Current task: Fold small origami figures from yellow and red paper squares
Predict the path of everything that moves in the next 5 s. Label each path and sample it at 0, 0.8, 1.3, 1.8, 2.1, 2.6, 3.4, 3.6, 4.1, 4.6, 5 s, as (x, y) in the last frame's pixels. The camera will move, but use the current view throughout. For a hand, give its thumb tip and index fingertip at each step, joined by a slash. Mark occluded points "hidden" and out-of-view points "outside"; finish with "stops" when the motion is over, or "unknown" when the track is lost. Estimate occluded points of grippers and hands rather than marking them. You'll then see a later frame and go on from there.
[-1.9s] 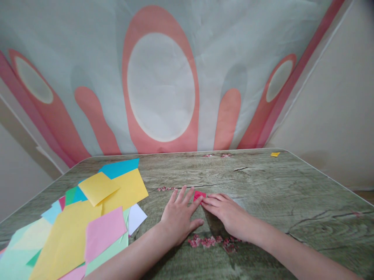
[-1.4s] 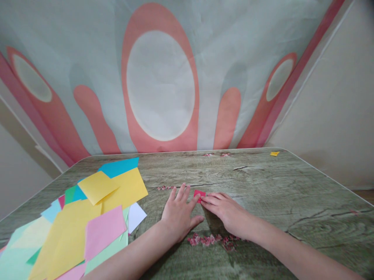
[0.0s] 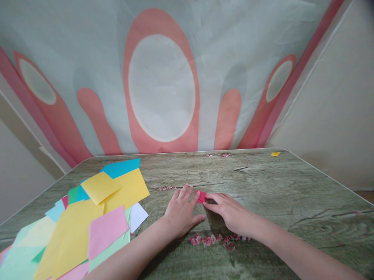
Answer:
left hand: (207, 216)/(201, 194) (205, 207)/(201, 194) (200, 201)/(200, 192) (201, 201)/(197, 193) (203, 199)/(201, 192) (203, 196)/(205, 196) (205, 205)/(203, 207) (204, 202)/(203, 205) (202, 199)/(203, 200) (202, 206)/(207, 202) (202, 211)/(210, 203)
right hand: (219, 214)/(201, 205) (210, 196)/(207, 190) (205, 202)/(204, 194) (206, 202)/(204, 193) (207, 199)/(206, 196) (210, 197)/(210, 198) (211, 204)/(209, 205) (210, 202)/(210, 204) (211, 199)/(212, 203) stops

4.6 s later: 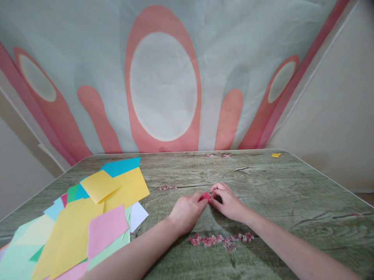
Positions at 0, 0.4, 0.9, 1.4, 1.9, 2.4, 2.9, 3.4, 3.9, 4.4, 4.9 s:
left hand: (203, 206)/(208, 202) (203, 211)/(211, 203) (202, 211)/(211, 203) (205, 205)/(207, 202) (203, 208)/(205, 207) (203, 207)/(202, 207) (205, 203)/(203, 206) (205, 201)/(203, 205) stops

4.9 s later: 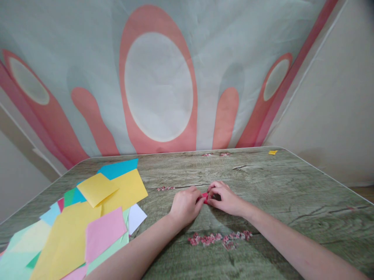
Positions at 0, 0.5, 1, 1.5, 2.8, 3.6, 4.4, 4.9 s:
left hand: (204, 199)/(201, 201) (202, 198)/(200, 201) (201, 200)/(202, 202) (202, 199)/(201, 202) (201, 200)/(200, 197) (204, 200)/(199, 197) (197, 197)/(200, 182) (198, 197)/(198, 196)
right hand: (207, 201)/(210, 202) (208, 200)/(210, 202) (208, 201)/(210, 201) (213, 208)/(204, 208) (215, 209)/(205, 209) (214, 209)/(207, 210) (215, 213)/(205, 213) (212, 206)/(206, 203)

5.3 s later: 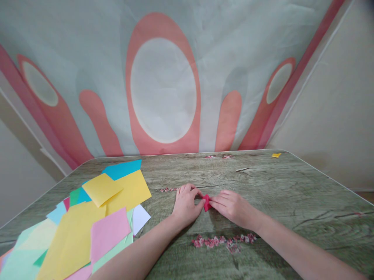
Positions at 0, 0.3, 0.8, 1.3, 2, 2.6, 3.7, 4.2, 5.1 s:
small folded red paper: (207, 202) (207, 202) (207, 202) (207, 202) (207, 198) (206, 196) stops
left hand: (204, 200)/(203, 198) (205, 201)/(203, 198) (205, 202)/(204, 196) (206, 203)/(207, 200) (206, 199)/(207, 195) (207, 199)/(207, 195) (208, 203)/(211, 200) (211, 214)/(210, 200) (213, 218)/(211, 201)
right hand: (215, 207)/(209, 204) (214, 206)/(209, 205) (213, 203)/(210, 204) (212, 204)/(210, 203) (210, 196)/(209, 200) (209, 195)/(210, 199) (208, 195)/(211, 198) (209, 195)/(210, 195) (210, 194)/(209, 190)

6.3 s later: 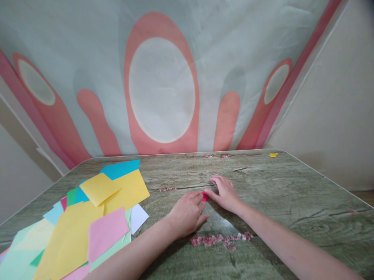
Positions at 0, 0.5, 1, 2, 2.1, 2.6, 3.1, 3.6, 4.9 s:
left hand: (210, 218)/(208, 204) (209, 215)/(206, 209) (209, 214)/(205, 211) (202, 202)/(203, 195) (203, 202)/(202, 192) (204, 204)/(204, 193) (204, 205)/(204, 190) (205, 202)/(201, 209) (206, 198)/(202, 207)
right hand: (208, 191)/(210, 181) (207, 191)/(210, 180) (211, 185)/(210, 182) (207, 193)/(207, 187) (207, 193)/(206, 188) (207, 196)/(205, 190) (207, 196)/(207, 193) (205, 198)/(204, 199) (207, 193)/(203, 187)

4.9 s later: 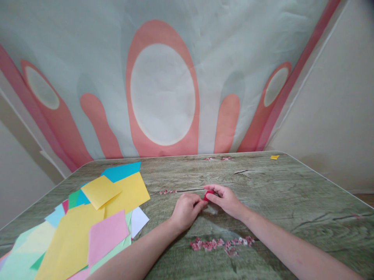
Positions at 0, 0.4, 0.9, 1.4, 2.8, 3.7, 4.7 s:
small folded red paper: (208, 195) (209, 197) (207, 192) (204, 196) (206, 199) (201, 202) (204, 196)
left hand: (206, 202)/(203, 210) (207, 202)/(203, 211) (204, 198)/(204, 207) (201, 193)/(202, 197) (203, 197)/(203, 200) (202, 195)/(202, 196) (200, 195)/(200, 190)
right hand: (207, 196)/(204, 190) (209, 192)/(206, 197) (208, 195)/(207, 201) (207, 194)/(207, 201) (209, 200)/(206, 198) (205, 201)/(205, 203) (208, 194)/(207, 192)

